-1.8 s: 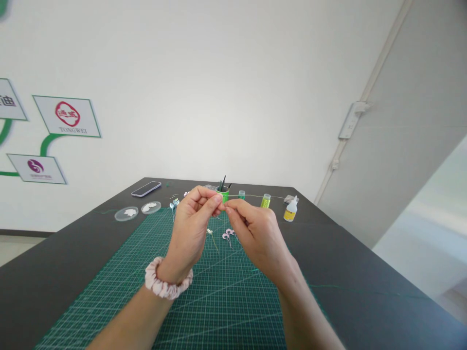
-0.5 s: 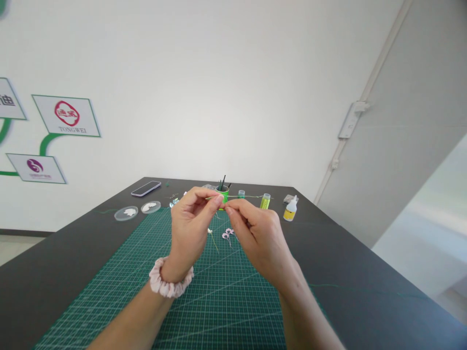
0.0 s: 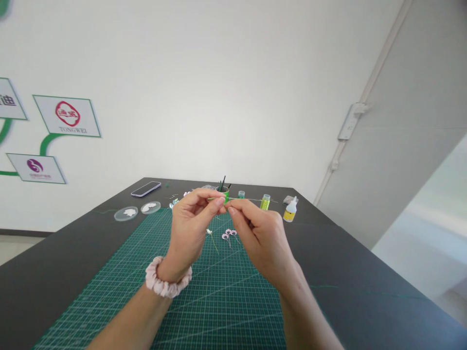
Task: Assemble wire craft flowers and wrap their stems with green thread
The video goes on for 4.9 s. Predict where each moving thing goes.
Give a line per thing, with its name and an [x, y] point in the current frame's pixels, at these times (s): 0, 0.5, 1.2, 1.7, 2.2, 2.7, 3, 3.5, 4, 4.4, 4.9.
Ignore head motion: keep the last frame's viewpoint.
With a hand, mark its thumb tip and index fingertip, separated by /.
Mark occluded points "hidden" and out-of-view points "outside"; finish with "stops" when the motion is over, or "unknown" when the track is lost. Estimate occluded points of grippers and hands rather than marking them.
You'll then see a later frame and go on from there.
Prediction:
left hand: [226, 200]/[224, 197] [229, 202]/[225, 200] [225, 197]/[226, 198] [227, 199]/[225, 205] [222, 198]/[224, 202] [223, 199]/[227, 201] [223, 202]/[230, 203] [226, 203]/[237, 201] [230, 203]/[232, 198] [228, 203]/[227, 207] [226, 203]/[224, 207]
right hand: [231, 210]/[221, 219] [234, 208]/[225, 222] [232, 207]/[217, 209] [233, 205]/[221, 211] [230, 207]/[223, 223] [231, 208]/[227, 227] [233, 208]/[229, 225] [235, 206]/[228, 222] [233, 209]/[230, 228] [235, 210]/[231, 228] [236, 207]/[229, 212]

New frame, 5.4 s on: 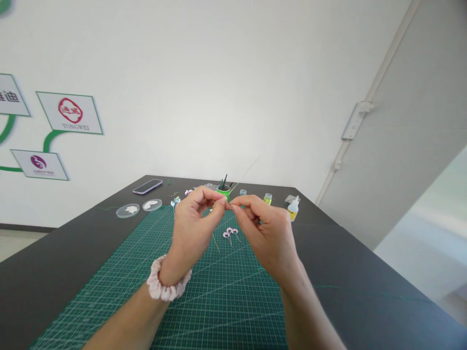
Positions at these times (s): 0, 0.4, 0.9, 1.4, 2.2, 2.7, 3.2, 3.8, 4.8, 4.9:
green leaf on thread-wrapped wire stem: [228, 197] [228, 196] [228, 197] [228, 198] [230, 198] [234, 201] [238, 208] [237, 210] [235, 203] [234, 203]
left hand: [227, 199]/[226, 203] [222, 199]/[226, 202] [223, 200]/[229, 202] [225, 198]/[228, 199] [224, 203]/[224, 205] [228, 207]/[232, 212] [234, 203]/[240, 222] [239, 208]/[232, 225] [239, 203]/[235, 214] [239, 202]/[234, 210]
right hand: [234, 206]/[227, 212] [233, 207]/[225, 210] [234, 206]/[227, 211] [235, 207]/[227, 211] [234, 197]/[229, 206] [243, 188]/[242, 197] [244, 192]/[245, 201] [242, 195]/[243, 203] [235, 200]/[233, 203] [235, 200]/[232, 202]

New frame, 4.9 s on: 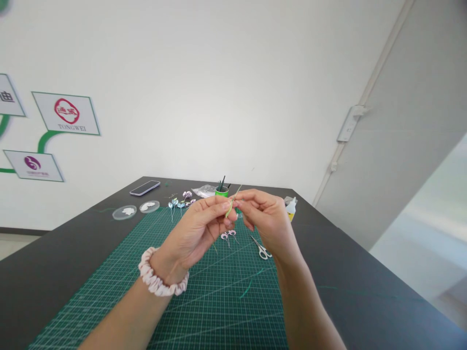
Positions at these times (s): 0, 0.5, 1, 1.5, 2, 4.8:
green leaf on thread-wrapped wire stem: [232, 204] [232, 204] [237, 210] [232, 212] [234, 214] [253, 286]
left hand: [237, 203]/[232, 212] [234, 203]/[236, 197] [242, 212]/[243, 215] [237, 205]/[235, 228] [238, 213]/[235, 226] [261, 283]/[254, 304]
right hand: [233, 202]/[229, 204] [234, 207]/[225, 221] [242, 195]/[238, 201] [235, 201]/[233, 211] [235, 200]/[236, 214] unknown

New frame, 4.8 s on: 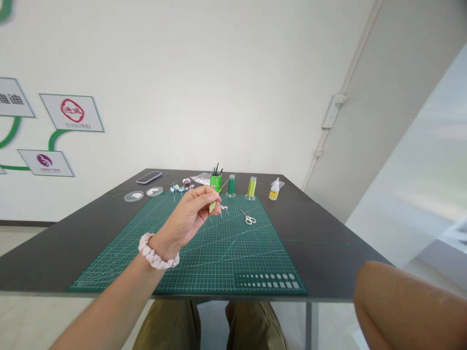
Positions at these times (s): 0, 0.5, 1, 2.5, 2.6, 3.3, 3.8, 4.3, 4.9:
green leaf on thread-wrapped wire stem: [217, 195] [213, 202] [206, 207] [219, 172] [219, 170] [221, 167] stops
left hand: [221, 194]/[218, 203] [216, 200]/[212, 208] [211, 206]/[207, 215] [223, 169]/[221, 175] [223, 167]/[222, 174] [224, 164]/[225, 167] [225, 168]/[225, 170] stops

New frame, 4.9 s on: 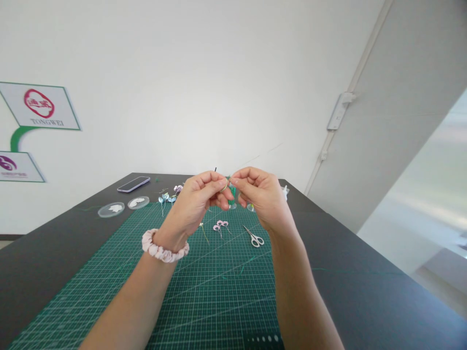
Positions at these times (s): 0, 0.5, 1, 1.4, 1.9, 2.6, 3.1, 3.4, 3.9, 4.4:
left hand: [230, 181]/[227, 189] [227, 180]/[227, 186] [227, 178]/[227, 184] [226, 178]/[226, 184] [222, 179]/[230, 186] [223, 181]/[231, 183] [232, 183]/[230, 171] [231, 181]/[230, 194] [226, 178]/[224, 191] [226, 179]/[228, 189]

